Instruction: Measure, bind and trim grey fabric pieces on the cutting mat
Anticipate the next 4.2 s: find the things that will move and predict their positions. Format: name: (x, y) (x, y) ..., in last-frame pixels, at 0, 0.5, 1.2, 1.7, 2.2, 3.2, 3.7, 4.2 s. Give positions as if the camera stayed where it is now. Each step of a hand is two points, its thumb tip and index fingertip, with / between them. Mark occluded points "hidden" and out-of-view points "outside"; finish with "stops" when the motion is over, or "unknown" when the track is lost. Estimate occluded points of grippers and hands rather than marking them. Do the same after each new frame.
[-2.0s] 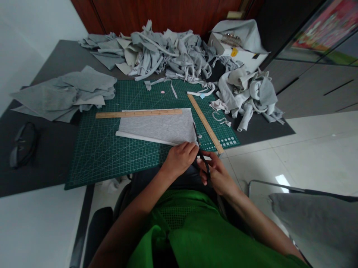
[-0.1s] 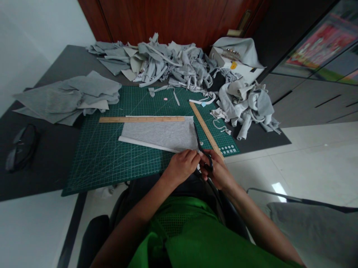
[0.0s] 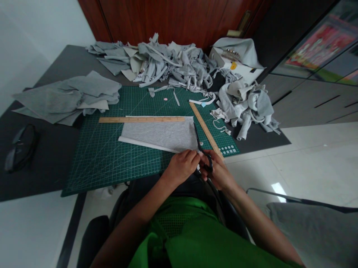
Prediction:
black tailor scissors: (201, 150) (201, 150) (200, 150) (200, 144) (200, 144) (199, 144) (199, 144) (199, 140)
right hand: (199, 152)/(201, 154) (200, 153)/(200, 154) (200, 154)/(201, 154) (199, 144)/(202, 147) (198, 144)/(201, 146) (197, 145)/(199, 147) (197, 146)/(200, 147) (197, 141)/(200, 144)

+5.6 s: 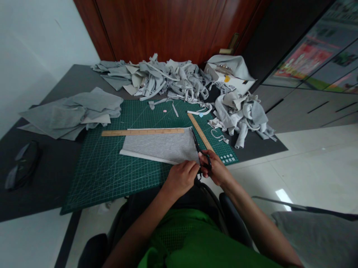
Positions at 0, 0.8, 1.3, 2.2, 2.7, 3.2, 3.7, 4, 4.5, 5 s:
left hand: (193, 169)/(197, 170) (193, 169)/(197, 171) (193, 169)/(198, 170) (192, 169)/(197, 171) (193, 169)/(197, 170) (200, 169)/(196, 167) (194, 143)/(191, 145) (189, 132)/(188, 129) (188, 132)/(189, 132) (190, 131)/(189, 126)

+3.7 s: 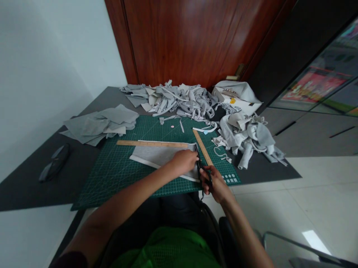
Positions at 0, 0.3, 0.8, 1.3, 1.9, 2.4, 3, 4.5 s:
left hand: (196, 159)/(194, 161) (193, 147)/(193, 145) (192, 147)/(193, 147) (193, 147)/(193, 142) (194, 147)/(193, 141) (193, 146)/(192, 141) (192, 147)/(193, 145) (193, 148)/(193, 145)

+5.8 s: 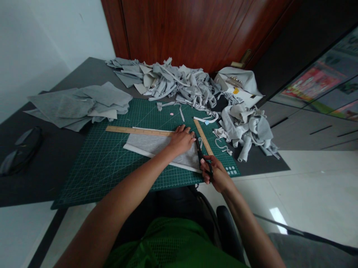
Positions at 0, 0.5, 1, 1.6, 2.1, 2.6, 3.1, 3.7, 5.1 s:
black tailor scissors: (201, 156) (207, 158) (209, 172) (199, 159) (191, 172) (196, 159) (192, 176) (184, 156) (180, 204)
grey fabric piece with white edging: (162, 147) (161, 148) (161, 153) (164, 157) (167, 152) (169, 151) (179, 152) (177, 153) (175, 155)
wooden ruler: (147, 132) (147, 132) (147, 132) (159, 139) (159, 137) (166, 136) (164, 141) (164, 135) (164, 129)
left hand: (194, 139)/(193, 135) (195, 145)/(192, 141) (195, 167)/(191, 153) (171, 177)/(166, 173) (172, 177)/(172, 163) (170, 175)/(159, 171) (179, 180)/(176, 182) (161, 173)/(157, 163) (153, 200)/(159, 196)
right hand: (200, 160)/(204, 159) (204, 163)/(209, 160) (211, 180)/(209, 174) (203, 162)/(205, 162) (197, 176)/(197, 175) (197, 162)/(199, 160) (197, 187)/(196, 178) (186, 157)/(189, 158) (194, 223)/(189, 208)

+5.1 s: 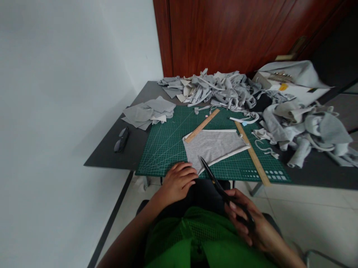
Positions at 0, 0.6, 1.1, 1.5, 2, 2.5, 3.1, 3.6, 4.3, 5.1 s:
black tailor scissors: (218, 188) (217, 215) (218, 218) (215, 215) (215, 215) (216, 217) (214, 216) stops
left hand: (193, 181)/(198, 179) (193, 179)/(196, 183) (193, 179)/(196, 182) (192, 178)/(195, 181) (191, 170)/(195, 171) (194, 173)/(199, 177) (194, 178)/(200, 178) (195, 178)/(201, 178) (195, 178)/(200, 177) (194, 179)/(192, 175)
right hand: (232, 201)/(226, 195) (232, 237)/(224, 228) (232, 242)/(226, 232) (223, 239)/(218, 230) (222, 237)/(217, 230) (225, 238)/(218, 231) (221, 236)/(216, 228) (217, 231)/(213, 226) (218, 232)/(212, 227) (217, 232)/(210, 227)

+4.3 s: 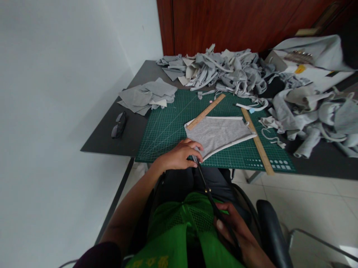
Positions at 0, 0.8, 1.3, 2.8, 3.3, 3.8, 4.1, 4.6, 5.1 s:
black tailor scissors: (213, 203) (213, 201) (213, 201) (210, 193) (209, 191) (208, 190) stops
left hand: (196, 166)/(201, 165) (195, 167)/(193, 163) (195, 168)/(196, 166) (197, 161)/(196, 162) (198, 163)/(196, 164) stops
right hand: (219, 218)/(213, 212) (218, 217)/(211, 212) (218, 218)/(212, 212) (215, 205)/(211, 201) unknown

